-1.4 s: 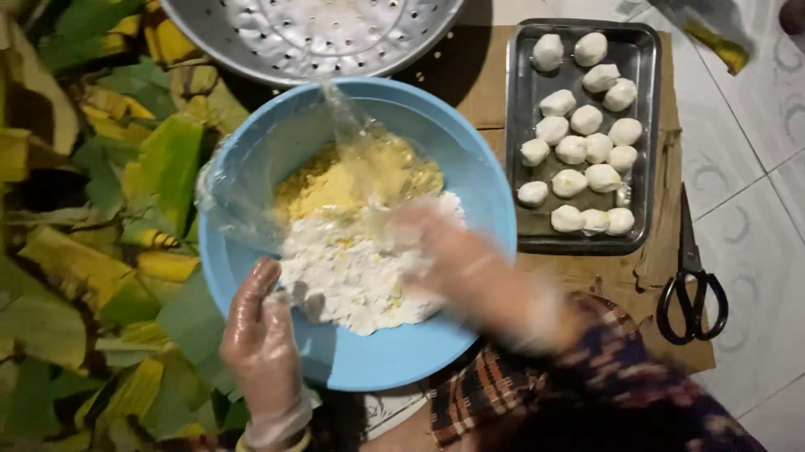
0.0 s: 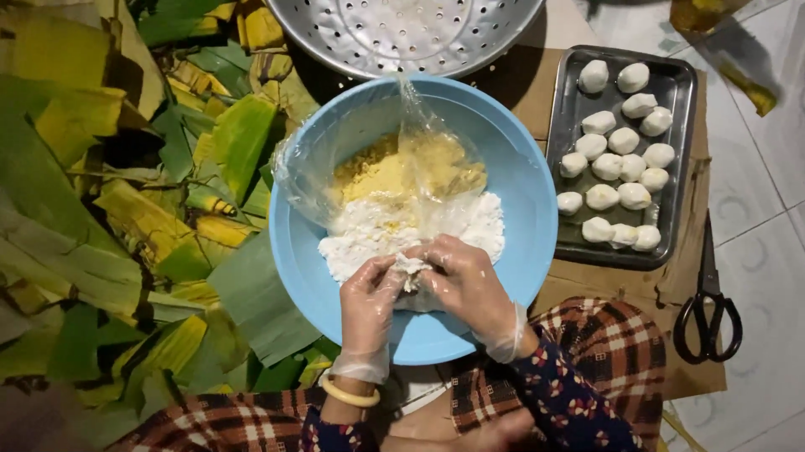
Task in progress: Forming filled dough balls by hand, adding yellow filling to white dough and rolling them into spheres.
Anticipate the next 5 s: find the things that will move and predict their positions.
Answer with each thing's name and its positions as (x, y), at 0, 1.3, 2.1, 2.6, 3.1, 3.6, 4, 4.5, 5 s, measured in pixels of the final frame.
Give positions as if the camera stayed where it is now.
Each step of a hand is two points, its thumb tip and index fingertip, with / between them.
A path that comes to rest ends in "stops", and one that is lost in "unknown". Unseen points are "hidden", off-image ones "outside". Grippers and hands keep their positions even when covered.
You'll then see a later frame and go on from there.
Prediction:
piece of white dough: (409, 269) (408, 270) (399, 273) (391, 271) (385, 266) stops
left hand: (407, 274)/(400, 258) (409, 284)/(407, 242) (404, 267)/(401, 247) (390, 269)/(387, 246) (377, 275)/(366, 243) (379, 277)/(372, 244) (382, 274)/(374, 240) (394, 276)/(374, 236) (390, 274)/(374, 239)
right hand: (418, 275)/(407, 255) (418, 272)/(414, 255) (411, 280)/(406, 252) (403, 281)/(402, 250) (406, 284)/(400, 245) (404, 286)/(401, 261) (405, 280)/(404, 256) (410, 283)/(408, 261) (415, 284)/(411, 266)

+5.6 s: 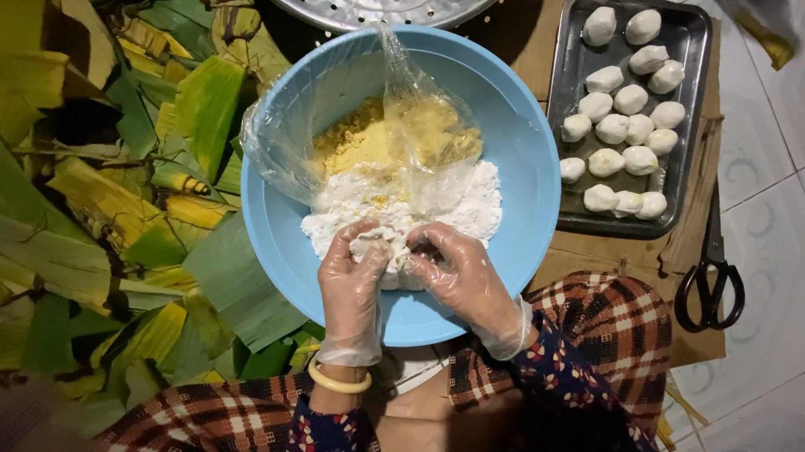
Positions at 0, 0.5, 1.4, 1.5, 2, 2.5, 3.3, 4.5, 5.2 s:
left hand: (384, 251)/(369, 227) (389, 260)/(379, 221) (389, 257)/(380, 221) (387, 258)/(382, 217) (386, 258)/(380, 221) (387, 255)/(379, 221) (387, 256)/(382, 219) stops

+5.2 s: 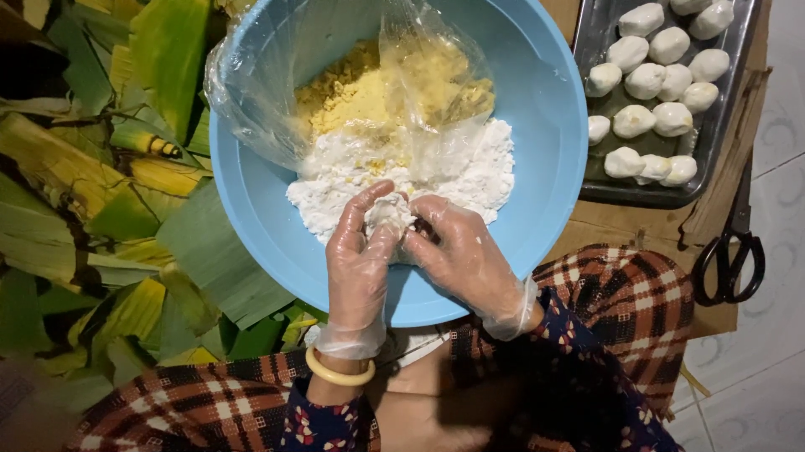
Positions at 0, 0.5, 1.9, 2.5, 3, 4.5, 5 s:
left hand: (398, 226)/(390, 183) (398, 226)/(390, 184) (382, 224)/(381, 186) (379, 223)/(384, 184) (381, 219)/(382, 184) (340, 207)/(375, 175) (355, 212)/(379, 179)
right hand: (398, 233)/(406, 227) (396, 234)/(405, 229) (390, 235)/(405, 234) (390, 236)/(405, 236) (391, 236)/(398, 230) (399, 229)/(397, 208) (394, 245)/(384, 200)

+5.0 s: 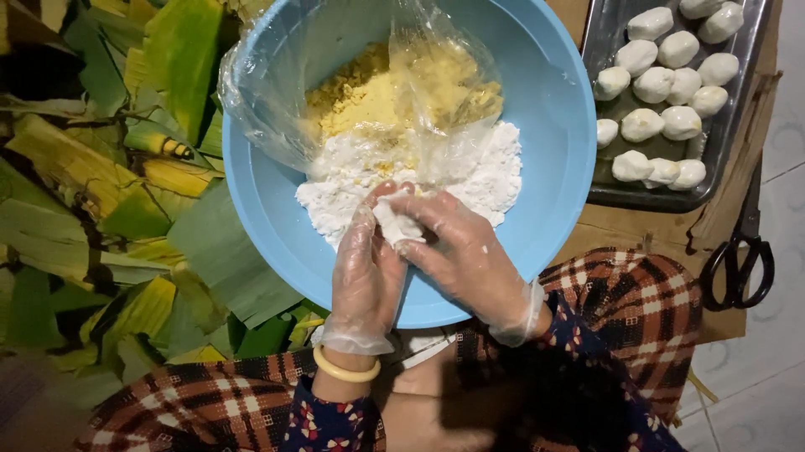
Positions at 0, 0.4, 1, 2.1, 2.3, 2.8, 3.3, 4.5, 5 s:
piece of white dough: (398, 221) (404, 229) (416, 210) (349, 196) (351, 196) (373, 204) (400, 201) (401, 218) (400, 216)
pinch of yellow filling: hidden hidden hidden hidden hidden (373, 192) (401, 196) (404, 210) (404, 210)
left hand: (364, 215)/(388, 183) (389, 218)/(397, 189) (432, 221)/(410, 173) (356, 204)/(332, 163) (357, 196)/(336, 164) (352, 184)/(361, 151) (396, 206)/(386, 165) (370, 203)/(398, 174) (378, 206)/(397, 174)
right hand: (402, 248)/(393, 203) (415, 231)/(405, 204) (470, 228)/(463, 218) (350, 86)/(346, 88) (357, 96)/(358, 92) (380, 204)/(381, 188) (405, 207)/(416, 182) (396, 223)/(392, 195) (400, 227)/(392, 194)

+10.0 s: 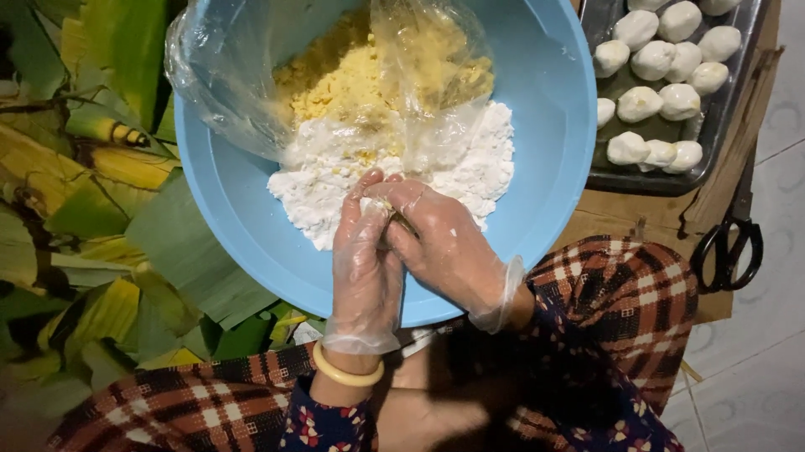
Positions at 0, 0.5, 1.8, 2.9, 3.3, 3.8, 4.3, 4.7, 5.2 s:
left hand: (379, 208)/(374, 173) (380, 211)/(371, 173) (378, 212)/(372, 175) (378, 211)/(370, 175) (378, 212)/(372, 175) (371, 210)/(371, 174) (327, 208)/(360, 169) (377, 205)/(374, 176) (353, 199)/(377, 165)
right hand: (389, 226)/(370, 201) (385, 224)/(376, 209) (383, 226)/(371, 205) (386, 228)/(371, 206) (386, 228)/(372, 204) (384, 225)/(367, 197) (386, 221)/(370, 192) (384, 219)/(375, 196) (394, 210)/(382, 191)

